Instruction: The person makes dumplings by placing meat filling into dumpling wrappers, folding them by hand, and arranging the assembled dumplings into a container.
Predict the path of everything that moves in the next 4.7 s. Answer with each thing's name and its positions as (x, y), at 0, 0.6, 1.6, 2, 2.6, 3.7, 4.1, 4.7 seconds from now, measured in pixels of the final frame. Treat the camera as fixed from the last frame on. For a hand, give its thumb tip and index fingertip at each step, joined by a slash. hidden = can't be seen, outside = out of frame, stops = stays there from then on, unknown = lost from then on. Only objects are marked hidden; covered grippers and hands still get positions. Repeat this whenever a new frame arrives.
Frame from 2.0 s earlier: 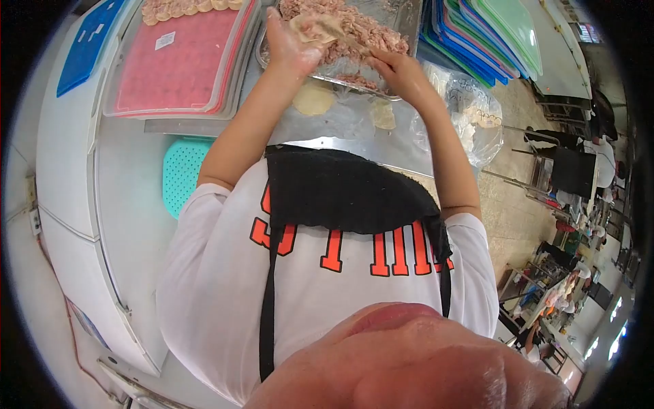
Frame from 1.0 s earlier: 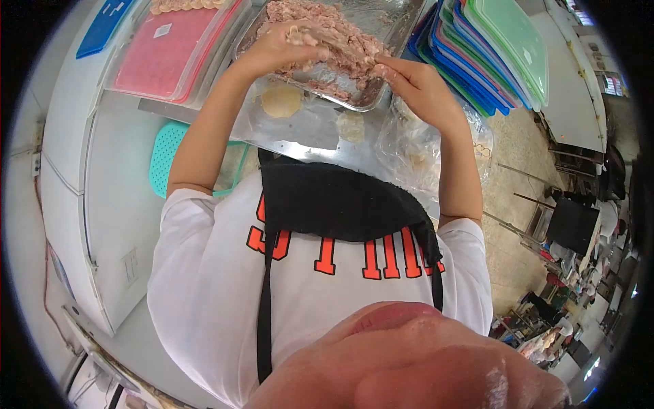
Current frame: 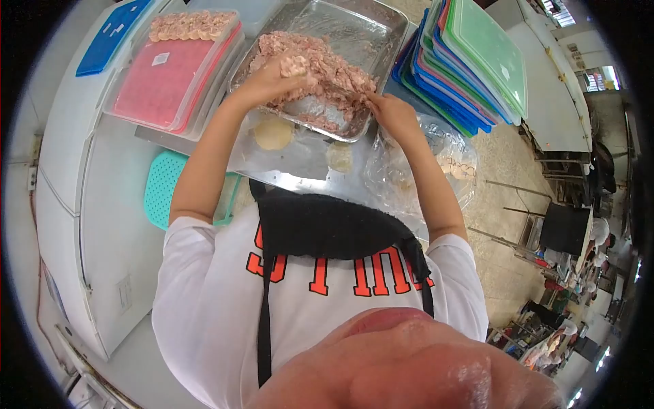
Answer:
flat filling spatula: (353, 94) (317, 87) (260, 64) (238, 79) (277, 105) (320, 124) (328, 121) (321, 121)
dumpling (wrapper with meat filling): (293, 66) (289, 74) (213, 67) (149, 59) hidden hidden hidden hidden
dumpling (wrapper with meat filling): hidden hidden hidden hidden hidden (268, 133) (280, 130) (253, 102)
left hand: (307, 76)/(300, 54) (304, 84)/(295, 64) (224, 81)/(227, 46) (153, 70)/(160, 55) (147, 27)/(151, 24) (256, 119)/(262, 110) (276, 136)/(276, 131) (243, 85)/(255, 82)
right hand: (371, 102)/(372, 94) (344, 98)/(341, 88) (280, 82)/(289, 66) (248, 103)/(261, 88) (276, 131)/(285, 124) (339, 128)/(346, 130) (349, 120)/(357, 121) (333, 121)/(344, 125)

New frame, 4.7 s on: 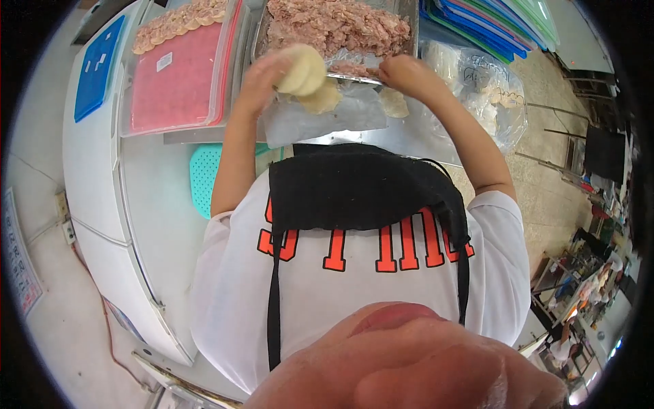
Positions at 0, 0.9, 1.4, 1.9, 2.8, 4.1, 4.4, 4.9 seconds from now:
flat filling spatula: (366, 71) (343, 59) (353, 68) (338, 45) (384, 40) (372, 40) (397, 33) (386, 47)
dumpling (wrapper with meat filling): (294, 67) (278, 57) (279, 55) (287, 42) (341, 30) (323, 28) (232, 26) (200, 32)
round yellow dumpling wrapper: (312, 76) (307, 53) (369, 109) stops
left hand: (275, 53)/(285, 47) (264, 44)/(275, 37) (267, 41)/(273, 33) (253, 20)/(292, 12) (357, 51)/(354, 16) (341, 37)/(332, 22) (188, 5)/(255, 2) (207, 31)/(199, 11)
right hand: (380, 68)/(391, 71) (342, 78)/(354, 86) (348, 86)/(355, 93) (359, 61)/(362, 51) (420, 57)/(406, 59) (413, 51)/(407, 35) (418, 44)/(410, 30) (403, 69)/(397, 58)

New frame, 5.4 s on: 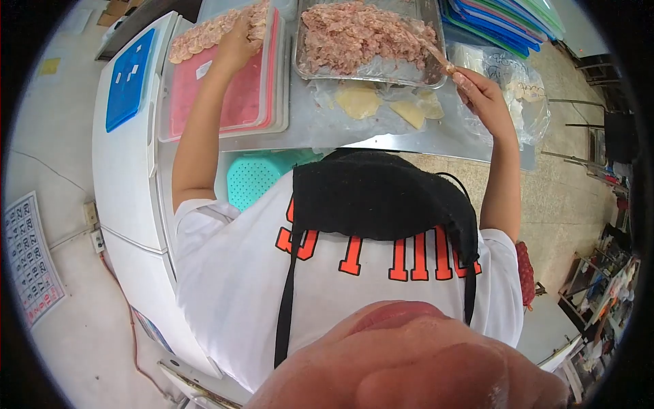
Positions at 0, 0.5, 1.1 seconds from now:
flat filling spatula: (435, 53) (441, 38) (425, 45)
round yellow dumpling wrapper: (408, 112) (408, 112) (386, 89)
left hand: (261, 37)/(253, 9) (371, 73)/(369, 58) (382, 86)/(385, 82)
right hand: (457, 73)/(448, 68) (455, 39)/(462, 41) (447, 50)/(446, 49)

